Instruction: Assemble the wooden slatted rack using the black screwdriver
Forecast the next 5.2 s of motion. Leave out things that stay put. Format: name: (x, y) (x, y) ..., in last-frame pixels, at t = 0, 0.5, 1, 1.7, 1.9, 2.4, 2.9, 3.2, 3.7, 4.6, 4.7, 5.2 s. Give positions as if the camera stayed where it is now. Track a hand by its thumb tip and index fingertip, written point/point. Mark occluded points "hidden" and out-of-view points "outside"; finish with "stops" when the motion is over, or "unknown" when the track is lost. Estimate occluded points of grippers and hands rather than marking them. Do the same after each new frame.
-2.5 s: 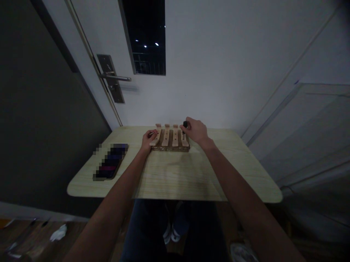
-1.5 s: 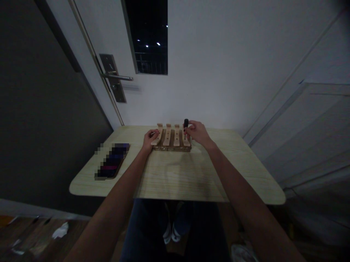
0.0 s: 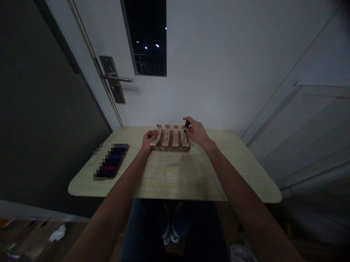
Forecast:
right hand: (187, 129)/(182, 119) (188, 130)/(182, 119) (183, 130)/(185, 126) (184, 131)/(185, 124) (182, 131)/(184, 126) (182, 130)/(183, 130) (184, 128)/(183, 119) (185, 129)/(182, 122) (183, 128)/(183, 123) (185, 128)/(181, 119) stops

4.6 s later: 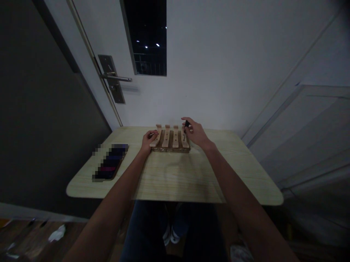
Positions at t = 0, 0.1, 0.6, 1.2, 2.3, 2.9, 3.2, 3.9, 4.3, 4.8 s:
right hand: (185, 129)/(181, 120) (185, 129)/(181, 120) (184, 128)/(182, 118) (185, 130)/(184, 123) (184, 131)/(188, 121) (184, 131)/(186, 132) (182, 132)/(187, 130) (183, 130)/(188, 124) (186, 128)/(184, 122) (181, 131)/(185, 121)

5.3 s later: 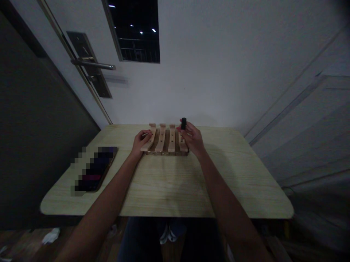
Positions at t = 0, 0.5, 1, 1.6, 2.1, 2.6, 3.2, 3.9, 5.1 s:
right hand: (180, 130)/(180, 121) (180, 129)/(183, 117) (180, 132)/(186, 117) (183, 130)/(182, 127) (179, 133)/(188, 118) (186, 128)/(190, 116) (184, 130)/(186, 117) stops

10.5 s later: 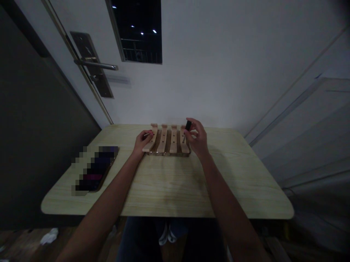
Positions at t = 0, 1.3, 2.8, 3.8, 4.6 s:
black screwdriver: (188, 127) (194, 137) (175, 135) (181, 138) (180, 139)
left hand: (154, 135)/(151, 135) (156, 134)/(154, 131) (155, 134)/(153, 129) (155, 134)/(153, 128) (147, 131)/(137, 118)
right hand: (184, 131)/(187, 120) (183, 138)/(190, 140) (168, 143)/(174, 135) (177, 140)/(180, 139) (177, 141)/(181, 142)

